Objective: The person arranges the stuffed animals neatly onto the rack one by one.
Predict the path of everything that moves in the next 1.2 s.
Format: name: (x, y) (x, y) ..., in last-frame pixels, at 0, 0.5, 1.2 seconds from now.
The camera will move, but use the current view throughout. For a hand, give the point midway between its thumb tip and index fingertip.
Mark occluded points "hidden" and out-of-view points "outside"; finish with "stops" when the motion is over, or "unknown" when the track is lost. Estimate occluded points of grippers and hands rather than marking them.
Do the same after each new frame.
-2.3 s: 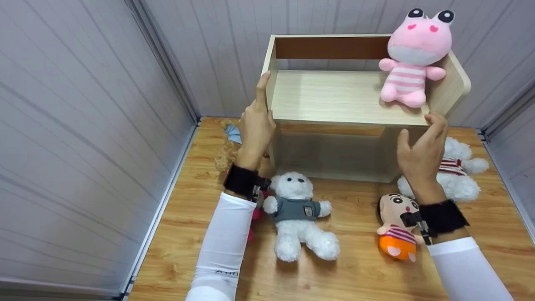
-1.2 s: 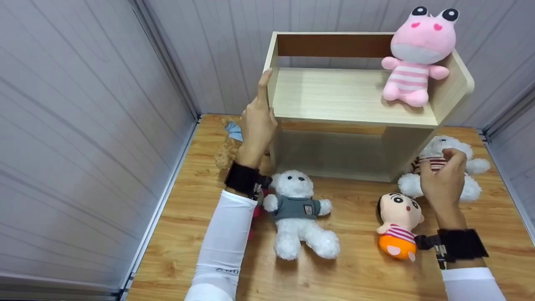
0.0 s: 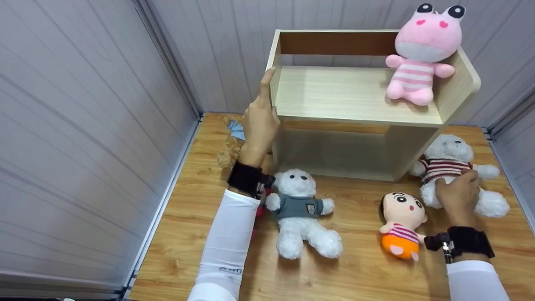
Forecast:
white teddy bear in red striped sweater: (448, 171) (452, 178) (470, 186)
right hand: (454, 174) (454, 184) (462, 197)

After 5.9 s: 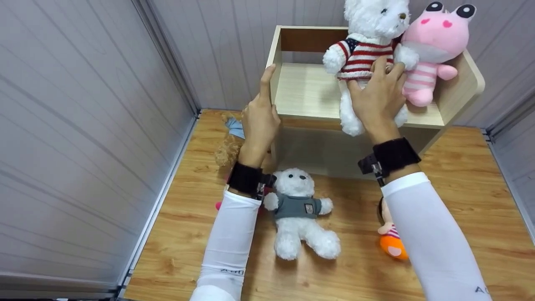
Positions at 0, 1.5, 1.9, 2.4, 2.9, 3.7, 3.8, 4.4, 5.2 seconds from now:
right hand: (360, 70) (362, 85) (365, 84) (365, 83) (373, 82) (415, 101) (418, 102) (391, 153) (333, 198)

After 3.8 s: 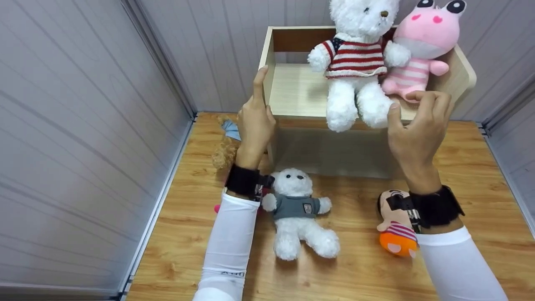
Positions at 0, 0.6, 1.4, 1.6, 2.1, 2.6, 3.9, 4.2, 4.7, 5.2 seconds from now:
white teddy bear in gray shirt: (296, 210) (296, 210) (296, 210) (296, 210) (296, 210) (297, 210) (302, 209) (302, 209) (300, 209) (315, 196)
right hand: (400, 99) (376, 151) (325, 195) (320, 200) (319, 201) (316, 202) (321, 206) (315, 203) (311, 210) (330, 196)

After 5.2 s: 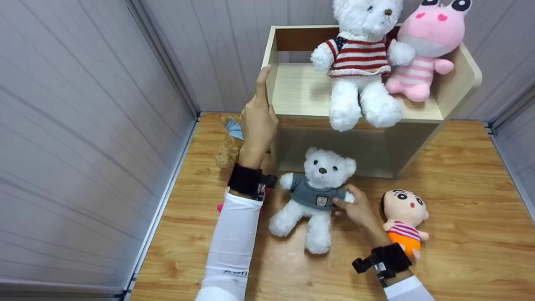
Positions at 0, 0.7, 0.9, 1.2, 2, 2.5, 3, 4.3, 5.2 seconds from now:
white teddy bear in gray shirt: (318, 196) (350, 167) (359, 157) (369, 147) (370, 138) stops
right hand: (333, 196) (367, 165) (378, 155) (391, 145) (390, 133) (383, 133) (375, 141) (381, 140) (392, 180)

